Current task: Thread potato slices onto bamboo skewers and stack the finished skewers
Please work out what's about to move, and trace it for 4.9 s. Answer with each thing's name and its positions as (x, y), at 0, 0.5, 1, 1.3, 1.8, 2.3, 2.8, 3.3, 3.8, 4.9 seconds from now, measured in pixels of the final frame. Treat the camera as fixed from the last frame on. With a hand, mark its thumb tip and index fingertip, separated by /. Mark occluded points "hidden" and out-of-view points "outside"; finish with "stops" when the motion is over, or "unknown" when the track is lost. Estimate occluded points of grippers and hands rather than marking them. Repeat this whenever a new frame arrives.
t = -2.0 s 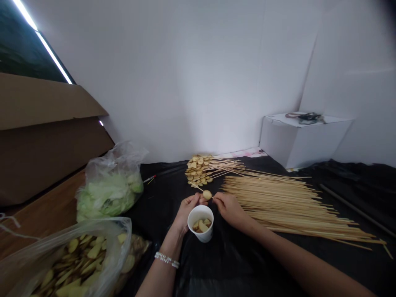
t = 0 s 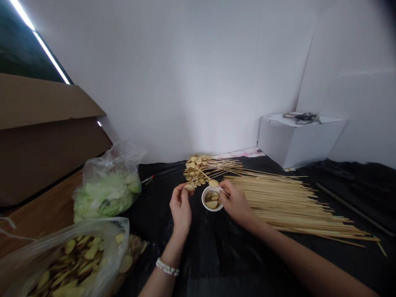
bamboo skewer: (219, 187) (206, 202) (215, 196) (214, 197) (214, 197) (215, 198) (215, 198) (216, 198) (218, 196) (219, 194)
round potato slice: (213, 183) (202, 200) (209, 193) (208, 195) (208, 195) (209, 196) (209, 196) (211, 195) stops
white paper cup: (212, 200) (199, 214) stops
left hand: (188, 189)/(188, 186) (183, 191)/(181, 189) (186, 191)/(184, 190) (183, 190)/(183, 189) (183, 191)/(184, 189) (183, 190)/(184, 190) (184, 191)/(185, 190) (185, 192)/(186, 192) (187, 193)/(189, 193) (190, 193)/(192, 195)
right hand: (221, 194)/(217, 190) (208, 204)/(207, 205) (217, 196)/(216, 200) (217, 198)/(213, 201) (217, 199)/(213, 201) (218, 198)/(214, 201) (218, 198)/(214, 201) (219, 198)/(217, 202) (221, 196)/(221, 201) (222, 196)/(221, 202)

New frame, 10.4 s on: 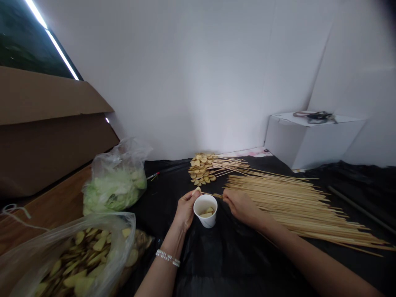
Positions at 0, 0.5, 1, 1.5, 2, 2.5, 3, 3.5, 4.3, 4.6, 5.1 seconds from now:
round potato slice: (217, 196) (217, 197) (214, 194) (213, 194) (212, 191) (211, 193) (212, 189) (216, 187) (212, 193) (210, 196) (209, 199)
tapered potato slice: (197, 191) (197, 191) (197, 190) (200, 191) (204, 189) (201, 191) (200, 185) (205, 183) (201, 191) (198, 195) (196, 198)
white paper cup: (205, 210) (205, 210) (205, 210) (205, 210) (205, 210) (207, 211) (213, 207) (220, 201) (220, 207) stops
left hand: (200, 192)/(201, 193) (197, 190)/(199, 192) (199, 190)/(200, 193) (202, 191)/(203, 194) (207, 193)/(206, 196) (203, 191)/(206, 194) (206, 191)/(206, 190) (212, 197)/(212, 197) (218, 206)/(221, 200) (218, 205)/(220, 199) (214, 200)/(215, 191)
right hand: (226, 199)/(226, 203) (225, 198)/(225, 205) (224, 198)/(222, 203) (222, 198)/(221, 204) (221, 195)/(220, 201) (218, 196)/(219, 203) (222, 199)/(217, 198) (228, 193)/(222, 191) (224, 198)/(218, 196) (223, 201)/(216, 198) (221, 203)/(216, 202)

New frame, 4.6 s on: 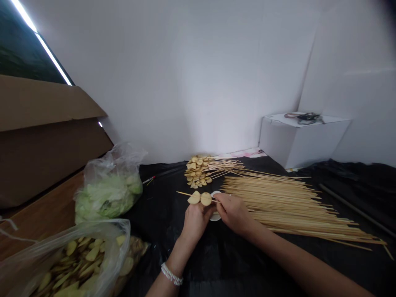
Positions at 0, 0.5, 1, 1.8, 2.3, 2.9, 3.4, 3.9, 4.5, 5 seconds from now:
tapered potato slice: (194, 198) (192, 201) (195, 196) (195, 196) (195, 196) (196, 193) (196, 192) (199, 188) (197, 193) (194, 197)
white paper cup: (215, 209) (213, 210) (215, 211) (213, 210) (214, 210) (208, 212) (205, 210) (204, 206) (205, 212) (204, 220)
left hand: (214, 207)/(216, 202) (210, 203)/(210, 194) (214, 206)/(216, 197) (211, 205)/(215, 202) (211, 205)/(213, 198) (191, 190)/(189, 190) (197, 194)/(192, 190) (196, 193)/(192, 191) (198, 193)/(194, 192) (195, 193)/(191, 190)
right hand: (218, 203)/(212, 200) (217, 205)/(212, 204) (218, 203)/(213, 203) (218, 202)/(213, 203) (219, 202)/(214, 203) (217, 203)/(212, 202) (212, 201)/(211, 203) (215, 198)/(213, 201) (211, 204)/(211, 205) (211, 208)/(211, 210)

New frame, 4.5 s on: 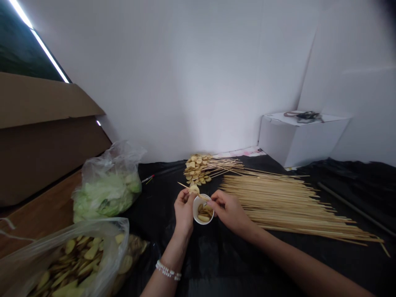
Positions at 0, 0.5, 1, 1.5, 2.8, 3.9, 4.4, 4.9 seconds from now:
bamboo skewer: (210, 200) (209, 204) (212, 198) (218, 191) (216, 197) (215, 199) (214, 201) (214, 203)
round potato slice: (204, 198) (203, 200) (206, 194) (213, 190) (211, 195) (210, 197) stops
tapered potato slice: (196, 192) (193, 195) (198, 189) (203, 186) (201, 194) (201, 195) (199, 196) (199, 198)
small potato slice: (193, 189) (190, 190) (192, 189) (188, 189) (185, 190) stops
white paper cup: (204, 210) (203, 219) (202, 216) stops
left hand: (196, 192)/(193, 190) (194, 192)/(190, 189) (195, 191)/(192, 190) (191, 190)/(187, 184) (187, 191)/(186, 189) (185, 191)/(185, 189) (185, 192)/(185, 190) (185, 193)/(187, 192)
right hand: (210, 203)/(210, 204) (210, 206)/(209, 209) (210, 199)/(212, 206) (218, 194)/(218, 199) (217, 199)/(216, 204) (217, 200)/(215, 205) (215, 203)/(214, 209) (215, 205)/(215, 211)

